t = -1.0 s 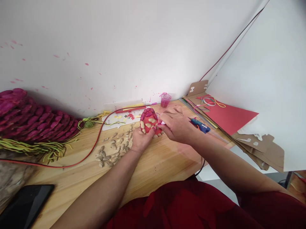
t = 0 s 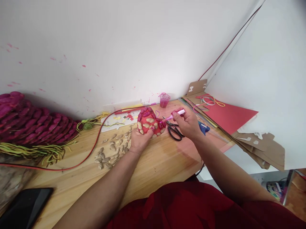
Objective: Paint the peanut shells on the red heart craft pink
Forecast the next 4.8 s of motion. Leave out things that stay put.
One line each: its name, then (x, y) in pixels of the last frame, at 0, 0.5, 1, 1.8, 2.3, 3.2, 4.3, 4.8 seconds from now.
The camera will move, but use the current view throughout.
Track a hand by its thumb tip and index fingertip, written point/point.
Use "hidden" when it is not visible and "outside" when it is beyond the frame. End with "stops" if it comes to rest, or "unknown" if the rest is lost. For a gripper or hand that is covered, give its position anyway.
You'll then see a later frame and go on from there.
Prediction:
left hand: (157, 127)/(153, 124) (156, 127)/(153, 125) (157, 127)/(153, 125) (155, 126)/(152, 124) (156, 127)/(152, 124) (156, 127)/(150, 126) (157, 129)/(150, 131) (154, 128)/(146, 132)

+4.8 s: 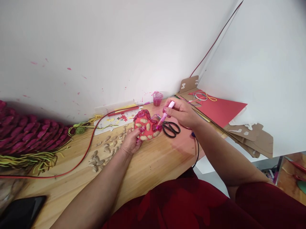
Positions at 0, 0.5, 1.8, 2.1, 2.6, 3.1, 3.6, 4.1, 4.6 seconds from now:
pink and white paintbrush: (166, 114) (165, 114) (164, 116) (164, 116) (161, 119) (165, 119) (165, 120) (159, 130) (159, 131)
right hand: (161, 109)/(166, 111) (162, 108)/(166, 111) (160, 113)/(165, 115) (160, 114)/(164, 116) (158, 120)/(162, 121) (162, 119)/(166, 121) (161, 119)/(165, 121) (159, 132)/(160, 134) (159, 133)/(161, 137)

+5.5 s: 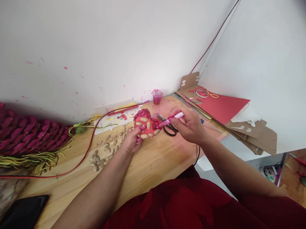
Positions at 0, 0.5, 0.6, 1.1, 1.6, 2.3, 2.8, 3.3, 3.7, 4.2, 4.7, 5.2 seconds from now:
pink and white paintbrush: (171, 120) (172, 116) (172, 118) (170, 121) (171, 116) (168, 113) (169, 114) (168, 114) (168, 115) (174, 97) (159, 88) (157, 90)
right hand: (170, 118)/(171, 119) (170, 115)/(172, 117) (170, 116)/(172, 117) (167, 120)/(170, 122) (167, 116)/(171, 118) (164, 111)/(170, 113) (165, 113)/(170, 115) (164, 113)/(170, 115) (165, 112)/(169, 114) (175, 91)/(176, 94) (159, 88)/(160, 90) (157, 89)/(158, 91)

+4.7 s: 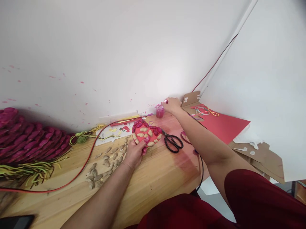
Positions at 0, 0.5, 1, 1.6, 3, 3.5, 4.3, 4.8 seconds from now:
red heart craft with peanut shells: (146, 134) (146, 133) (146, 133) (150, 136) (143, 148) stops
pink and white paintbrush: (163, 103) (161, 105) (170, 103) (178, 133) (161, 153) (157, 150) (160, 148) (162, 146)
left hand: (151, 138)/(144, 142) (152, 137)/(145, 142) (152, 138)/(146, 145) (157, 142)/(153, 151) (146, 157)/(145, 160) (145, 156)/(143, 162) (146, 156)/(146, 158) (148, 156)/(147, 153)
right hand: (163, 103)/(163, 105) (160, 104)/(161, 106) (172, 98)/(170, 102) (180, 129)/(181, 129) (158, 153)/(158, 154) (158, 149)/(159, 150) (161, 147)/(161, 147) (163, 145)/(163, 145)

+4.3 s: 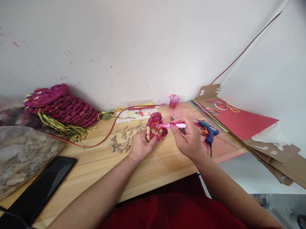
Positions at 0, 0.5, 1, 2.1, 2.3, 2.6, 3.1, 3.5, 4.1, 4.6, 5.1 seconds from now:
left hand: (157, 135)/(157, 137) (159, 134)/(158, 133) (160, 134)/(158, 132) (159, 136)/(158, 137) (158, 136)/(158, 137) (157, 136)/(157, 137) (157, 136)/(157, 136) (158, 135)/(157, 135) (156, 131)/(155, 130) stops

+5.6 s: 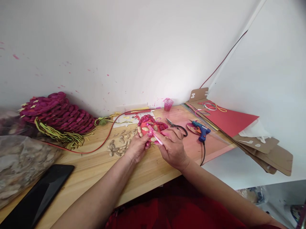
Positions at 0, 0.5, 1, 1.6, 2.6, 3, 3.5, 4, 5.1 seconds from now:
pink and white paintbrush: (155, 135) (152, 136) (154, 138) (155, 138) (166, 126) (165, 124) (162, 123) (161, 124) (164, 122)
left hand: (156, 131)/(148, 135) (155, 133)/(145, 134) (156, 134)/(146, 136) (156, 133)/(147, 136) (157, 133)/(153, 135) (158, 135)/(156, 132) (155, 131)/(153, 133) (155, 131)/(155, 133) (152, 132)/(154, 131)
right hand: (158, 141)/(152, 131) (157, 152)/(159, 136) (201, 142)/(202, 136) (202, 143)/(202, 140) (172, 133)/(169, 127) (169, 124)/(169, 123) (165, 124)/(164, 123) (161, 125)/(160, 124) (165, 122)/(165, 122)

